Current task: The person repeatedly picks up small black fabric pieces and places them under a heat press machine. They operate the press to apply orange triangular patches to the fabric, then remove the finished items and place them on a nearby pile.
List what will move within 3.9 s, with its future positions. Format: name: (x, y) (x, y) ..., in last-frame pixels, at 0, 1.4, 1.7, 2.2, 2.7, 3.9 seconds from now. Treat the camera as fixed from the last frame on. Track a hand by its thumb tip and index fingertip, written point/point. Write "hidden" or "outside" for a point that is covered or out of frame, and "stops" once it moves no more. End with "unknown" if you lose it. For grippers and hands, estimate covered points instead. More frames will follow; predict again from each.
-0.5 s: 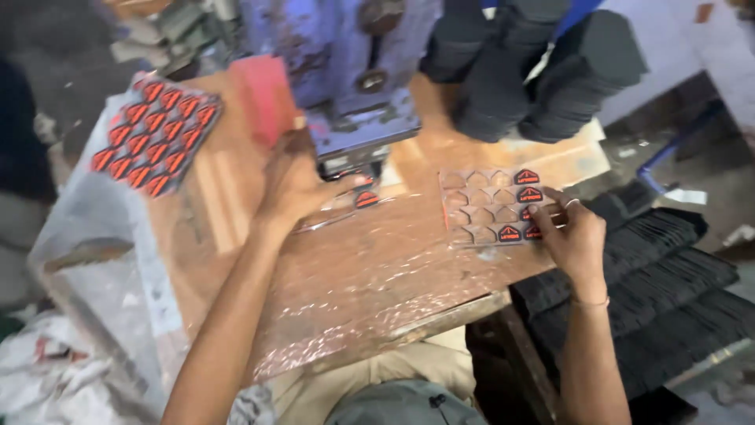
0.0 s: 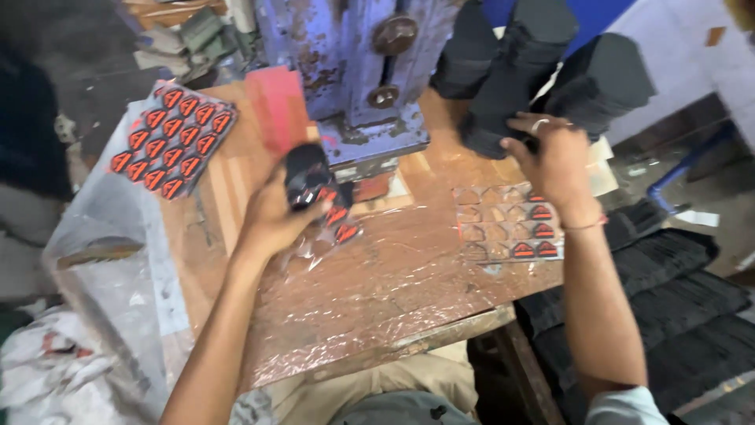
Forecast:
clear plastic sheet with three orange patches: (319, 233) (208, 295) stops
clear plastic sheet with five orange patches: (507, 224) (507, 224) (496, 220) (426, 260) (337, 170) (332, 168)
black fabric piece: (309, 175) (221, 248) stops
black fabric piece: (495, 109) (365, 188) stops
left hand: (328, 206)/(296, 152) (361, 236)/(347, 195) (360, 234)/(347, 197) (355, 238)/(345, 205) (358, 237)/(348, 196) (362, 235)/(345, 190)
right hand: (503, 142)/(512, 121) (384, 221)/(382, 185) (467, 232)/(491, 207) (469, 254)/(461, 237) (403, 169)/(399, 158) (401, 174)/(397, 171)

